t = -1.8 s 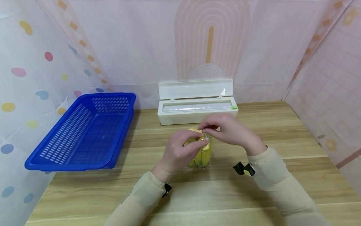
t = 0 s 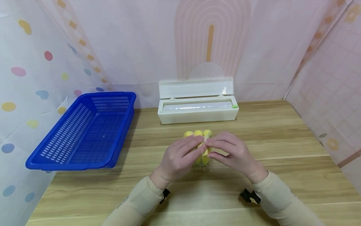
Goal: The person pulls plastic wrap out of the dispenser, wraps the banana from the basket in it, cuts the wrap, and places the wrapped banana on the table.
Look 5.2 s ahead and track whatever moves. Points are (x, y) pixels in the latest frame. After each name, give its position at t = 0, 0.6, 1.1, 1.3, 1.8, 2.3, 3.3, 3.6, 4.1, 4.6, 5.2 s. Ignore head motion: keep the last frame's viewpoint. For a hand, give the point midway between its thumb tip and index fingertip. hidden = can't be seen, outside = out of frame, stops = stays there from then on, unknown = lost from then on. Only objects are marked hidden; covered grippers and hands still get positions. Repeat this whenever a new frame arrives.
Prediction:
left hand: (195, 146) (193, 145) (190, 142) (192, 143) (193, 145) (192, 147) (190, 146) (186, 141) (187, 140) (187, 146) (191, 146)
right hand: (199, 150) (198, 149) (198, 151) (198, 151) (198, 152) (198, 143) (195, 143) (194, 143) (194, 143) (193, 141) (189, 141)

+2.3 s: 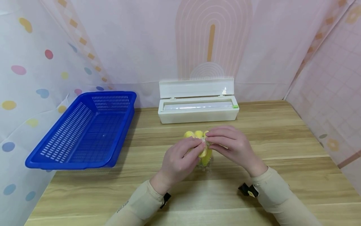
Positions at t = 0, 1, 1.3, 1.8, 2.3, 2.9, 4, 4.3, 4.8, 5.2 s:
yellow banana bunch in clear plastic wrap: (201, 149) (201, 150) (199, 150) (199, 150) (199, 150) (200, 150) (197, 146) (196, 144) (198, 133) (196, 133)
left hand: (192, 147) (190, 146) (186, 141) (188, 140) (188, 146) (191, 146) (180, 143) (176, 140) (170, 136) (169, 141)
right hand: (199, 143) (195, 143) (195, 143) (194, 143) (194, 141) (189, 141) (193, 144) (194, 141) (197, 131) (198, 132)

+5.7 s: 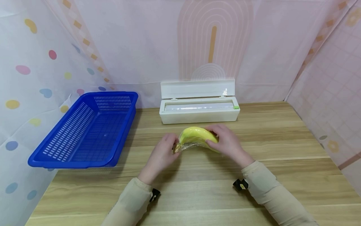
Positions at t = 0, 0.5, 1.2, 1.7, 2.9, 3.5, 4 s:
yellow banana bunch in clear plastic wrap: (197, 136) (197, 136) (199, 137) (202, 138) (210, 139) (199, 135) (198, 138)
left hand: (171, 148) (171, 150) (172, 149) (186, 141) (201, 136) (190, 128) (186, 129)
right hand: (196, 135) (195, 135) (201, 133) (213, 127) (218, 132) (209, 131) (203, 128)

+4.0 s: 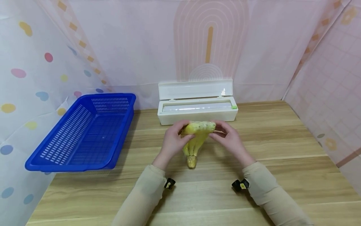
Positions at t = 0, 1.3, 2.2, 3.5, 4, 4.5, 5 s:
yellow banana bunch in clear plastic wrap: (196, 138) (194, 141) (195, 144) stops
left hand: (185, 130) (179, 134) (189, 140) (189, 131) stops
right hand: (202, 128) (195, 134) (194, 134) (193, 136) (193, 137) (193, 137) (191, 140)

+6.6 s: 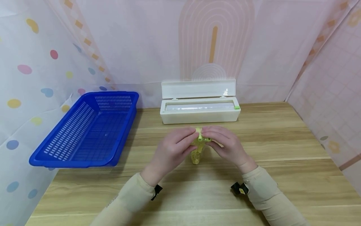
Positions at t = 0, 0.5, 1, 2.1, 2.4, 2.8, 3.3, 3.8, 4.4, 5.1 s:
yellow banana bunch in clear plastic wrap: (198, 144) (198, 144) (198, 145) (198, 143) (197, 143) (195, 143) (194, 143) (191, 132) (190, 129) (194, 129)
left hand: (189, 140) (188, 141) (188, 142) (184, 143) (184, 141) (181, 138) (177, 136) (167, 130) (169, 132) (171, 134)
right hand: (195, 139) (194, 139) (194, 139) (198, 136) (196, 137) (193, 137) (193, 137) (192, 136) (196, 133) (202, 130)

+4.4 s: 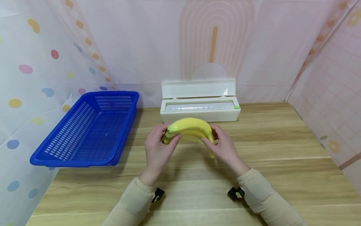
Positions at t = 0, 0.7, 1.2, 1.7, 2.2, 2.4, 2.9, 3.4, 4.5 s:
yellow banana bunch in clear plastic wrap: (191, 129) (195, 128) (196, 126) (196, 125) (197, 125) (197, 125) (197, 127) (198, 127) hidden
right hand: (196, 133) (202, 129) (203, 128) stops

